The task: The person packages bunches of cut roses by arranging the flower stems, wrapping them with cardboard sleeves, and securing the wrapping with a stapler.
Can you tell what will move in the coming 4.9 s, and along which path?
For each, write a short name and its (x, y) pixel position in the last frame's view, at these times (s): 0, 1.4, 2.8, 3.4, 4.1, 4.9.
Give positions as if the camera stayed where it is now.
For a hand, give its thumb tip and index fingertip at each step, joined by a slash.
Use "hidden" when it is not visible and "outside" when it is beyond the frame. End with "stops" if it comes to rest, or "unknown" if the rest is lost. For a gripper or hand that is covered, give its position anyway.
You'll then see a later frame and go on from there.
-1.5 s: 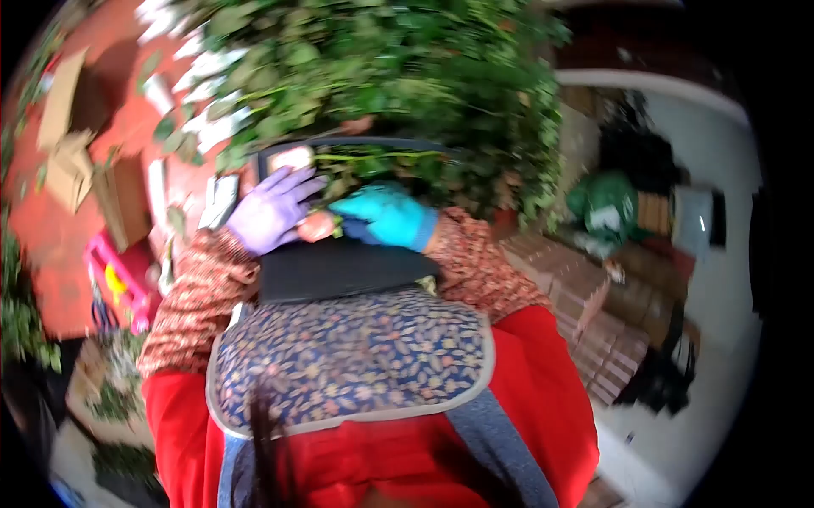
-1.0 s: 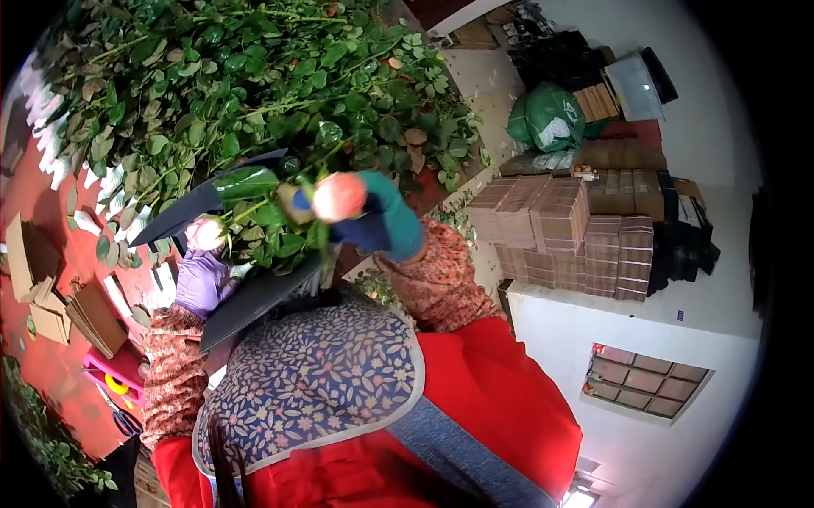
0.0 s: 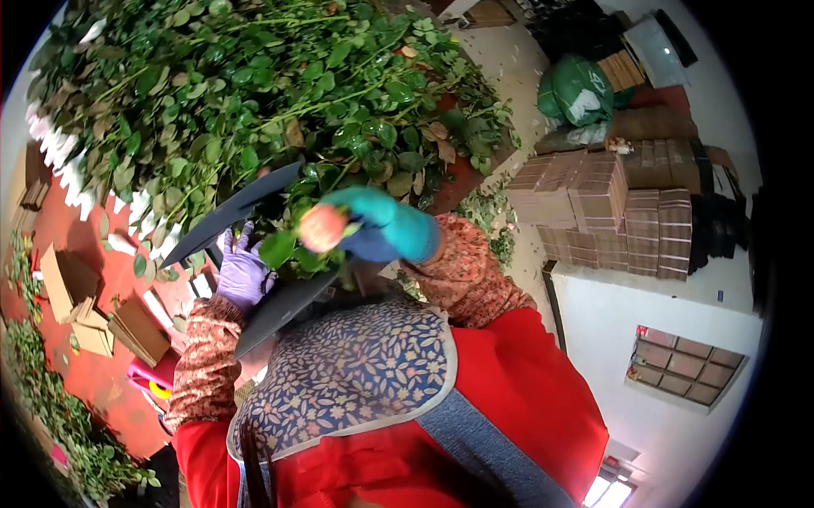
peach-pink rose with leafy stem: (322, 229) (232, 233) hidden (241, 259) (311, 276) hidden
pale pink rose with leafy stem: hidden (274, 293) (271, 170) (270, 190) (267, 192) (291, 249)
white mesh bud sleeve: hidden (262, 299) (221, 217) (229, 230) (237, 222) (261, 268)
left hand: (273, 276)/(275, 248) (281, 285)/(270, 295) (213, 181)/(230, 143) (227, 203)/(241, 158) (229, 204)/(240, 163) (277, 288)/(273, 209)
right hand: (348, 244)/(320, 219) (373, 231)/(374, 224) (335, 193)/(324, 178) (332, 204)/(316, 193) (397, 217)/(382, 201) (533, 216)/(529, 206)

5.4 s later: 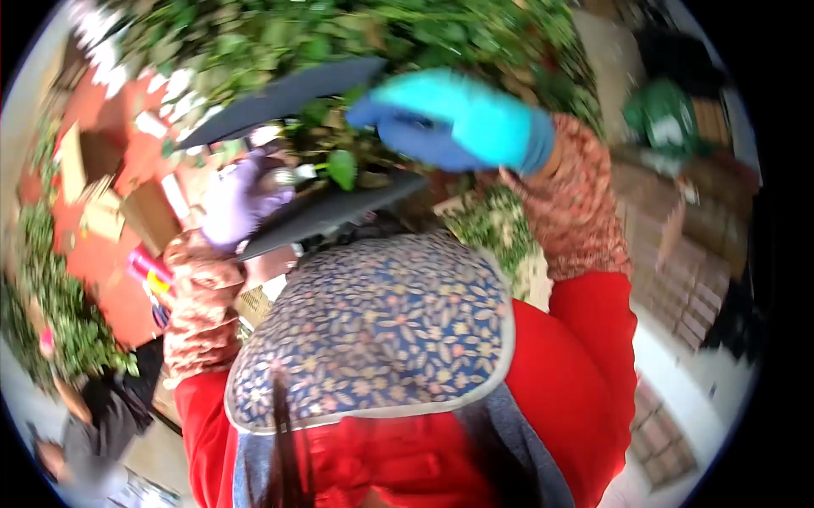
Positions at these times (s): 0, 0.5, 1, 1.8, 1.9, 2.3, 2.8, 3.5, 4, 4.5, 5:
pale pink rose with leafy stem: (305, 173) (332, 203) (329, 194) (317, 202) (309, 206) (319, 203) (321, 194) (321, 198) (310, 196) (320, 207) (317, 205)
white mesh bud sleeve: (280, 179) (312, 210) (309, 204) (297, 212) (277, 214) (284, 302) hidden hidden hidden hidden hidden
left hand: (285, 194)/(280, 154) (293, 216)/(294, 200) (286, 203)/(284, 201) (286, 218)/(286, 214) (262, 229)/(261, 225) (274, 306)/(272, 305) (302, 339)/(300, 338) (298, 228)/(308, 216) (295, 224)/(307, 211) (299, 235)/(311, 222) (301, 232)/(313, 223)
right hand: (396, 134)/(368, 116) (363, 188)/(346, 185) (362, 180)/(346, 178) (355, 185)/(341, 182) (357, 185)/(344, 183) (357, 185)/(334, 184) (361, 177)/(346, 176) (366, 182)/(347, 178) (348, 177)/(310, 182) (369, 189)/(356, 181) (343, 178)/(349, 168)

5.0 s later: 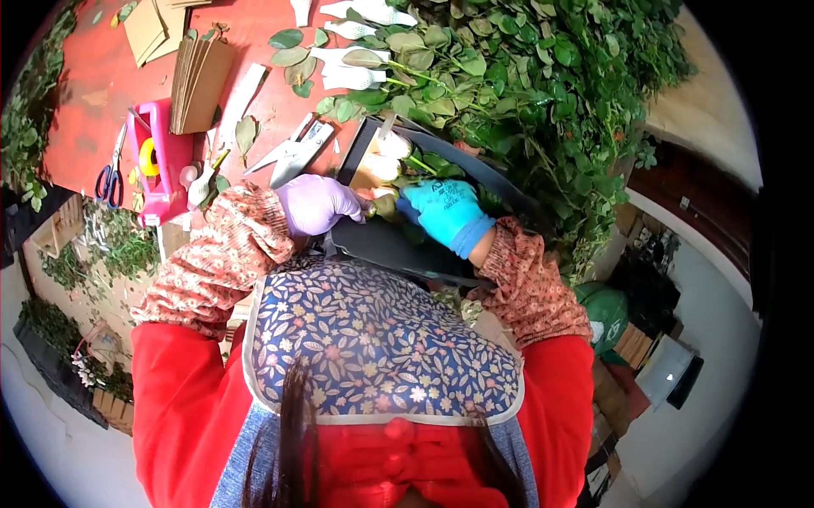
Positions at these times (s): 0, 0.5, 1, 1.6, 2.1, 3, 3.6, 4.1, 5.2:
pale pink rose with leafy stem: hidden hidden hidden hidden hidden hidden hidden outside (437, 126)
left hand: (342, 216)/(360, 218) (338, 216)/(361, 221) (361, 213)/(377, 207) (370, 214)/(387, 206) (375, 205)/(387, 188) (382, 180)/(393, 166) (367, 196)/(383, 178) (373, 198)/(384, 184) (316, 85)/(325, 133)
right hand: (407, 205)/(416, 202) (390, 196)/(399, 194) (394, 209)/(397, 203) (398, 185)/(399, 177) (418, 178)/(420, 152) (412, 161)/(410, 137) (405, 195)/(403, 167) outside (554, 175)/(552, 140)

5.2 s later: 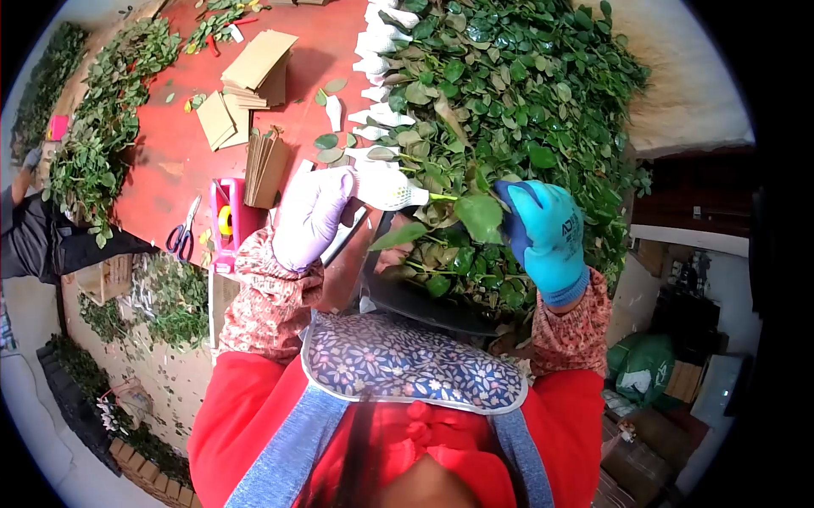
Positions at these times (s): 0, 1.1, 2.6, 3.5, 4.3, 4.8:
pale pink rose with leafy stem: (432, 197) (417, 214) (413, 220) (417, 221) hidden hidden
clear plastic wrapping sheet: hidden hidden hidden (471, 219) (489, 219) (477, 221)
left hand: (350, 173)/(358, 203) (405, 253)/(411, 242) (400, 246)/(414, 224) (401, 250)/(420, 229) (401, 263)/(423, 231) (407, 265)/(424, 238)
right hand: (515, 210)/(503, 184) (493, 257)/(485, 235) (474, 248)/(470, 236) (479, 259)/(478, 243) (497, 246)/(498, 245) (498, 248)/(493, 238)

